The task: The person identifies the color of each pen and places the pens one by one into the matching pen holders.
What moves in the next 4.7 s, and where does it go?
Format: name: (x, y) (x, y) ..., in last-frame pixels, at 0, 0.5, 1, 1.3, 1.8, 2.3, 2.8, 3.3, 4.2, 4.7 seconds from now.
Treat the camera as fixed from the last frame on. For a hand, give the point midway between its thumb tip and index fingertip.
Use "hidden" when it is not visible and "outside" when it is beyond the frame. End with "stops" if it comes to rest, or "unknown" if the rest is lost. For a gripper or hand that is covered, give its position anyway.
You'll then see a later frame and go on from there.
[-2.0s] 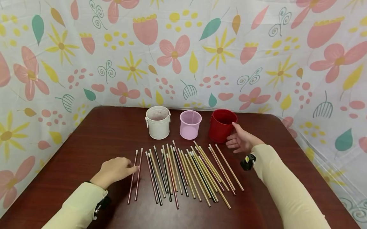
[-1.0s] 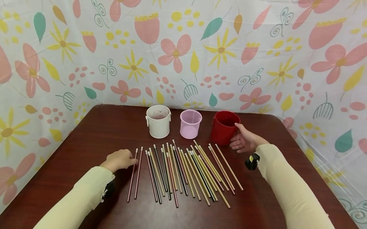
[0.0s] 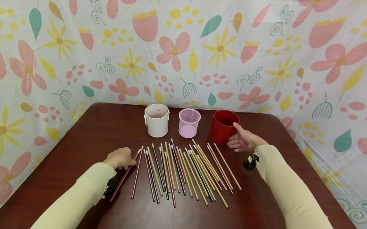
red pencil with white eraser: (126, 174) (131, 156) (130, 121) (128, 107) (142, 102) (149, 98) (154, 105) (157, 109) (153, 112) (147, 115)
left hand: (137, 165) (143, 146) (137, 115) (133, 100) (146, 94) (154, 93) (162, 102) (166, 110) (159, 111) (149, 113)

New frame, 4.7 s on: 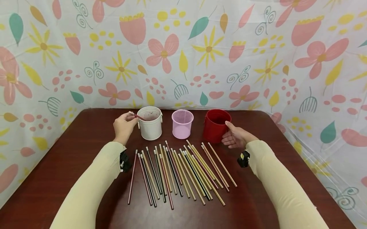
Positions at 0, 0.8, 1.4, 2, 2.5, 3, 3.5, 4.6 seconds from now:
red pencil with white eraser: (132, 177) (132, 177) (132, 176) (131, 175) (132, 158) (138, 131) (125, 117) (134, 99)

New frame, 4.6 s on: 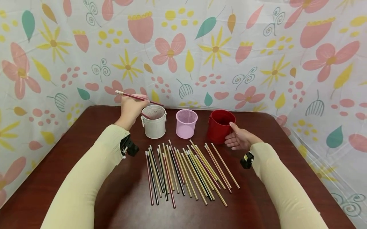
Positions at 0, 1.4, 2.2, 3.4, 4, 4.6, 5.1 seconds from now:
red pencil with white eraser: (139, 98) (146, 107) (150, 113) (146, 114) stops
red pencil with white eraser: (149, 178) (149, 178) (149, 178) (149, 178) (144, 172) (139, 167) (150, 140)
left hand: (154, 98) (156, 113) (156, 114) unknown

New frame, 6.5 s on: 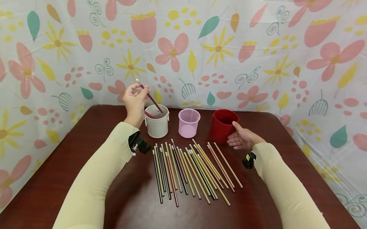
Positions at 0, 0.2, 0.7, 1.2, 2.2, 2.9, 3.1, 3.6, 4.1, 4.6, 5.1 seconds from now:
red pencil with white eraser: (149, 95) (149, 95) (147, 107) (146, 113) (150, 110) stops
red pencil with white eraser: (172, 179) (172, 179) (172, 179) (172, 179) (172, 179) (172, 179) (172, 179) (174, 180) (172, 181) (171, 178) (171, 171)
left hand: (151, 86) (151, 87) (151, 101) (151, 111) (150, 115) (163, 136) (170, 155) (174, 164) (175, 166) (175, 162) (177, 157)

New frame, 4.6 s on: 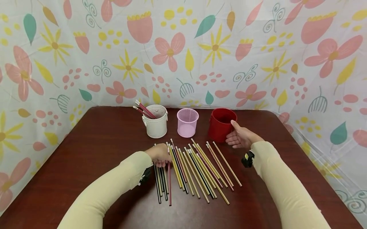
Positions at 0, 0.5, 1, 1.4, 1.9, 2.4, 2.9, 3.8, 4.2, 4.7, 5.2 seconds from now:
red pencil with white eraser: (170, 177) (170, 171) (169, 157) (166, 145) (162, 137) (150, 121) (133, 99) (142, 102) (143, 105) (144, 111) (141, 113)
left hand: (174, 162) (175, 156) (179, 142) (174, 132) (169, 126) (156, 109) (135, 89) (147, 93) (149, 98) (151, 108) (147, 111)

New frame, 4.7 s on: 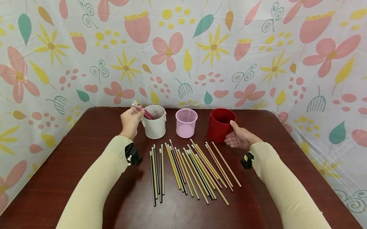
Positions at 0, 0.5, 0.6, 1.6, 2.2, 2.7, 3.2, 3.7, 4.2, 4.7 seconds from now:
black pencil with white eraser: (153, 179) (153, 179) (153, 179) (153, 179) (153, 179) (144, 180) (148, 161) (155, 146) (160, 114) (172, 101)
left hand: (149, 108) (146, 111) (146, 111) (155, 138) (157, 155) (158, 156) (166, 144) (168, 131) (160, 101) (176, 90)

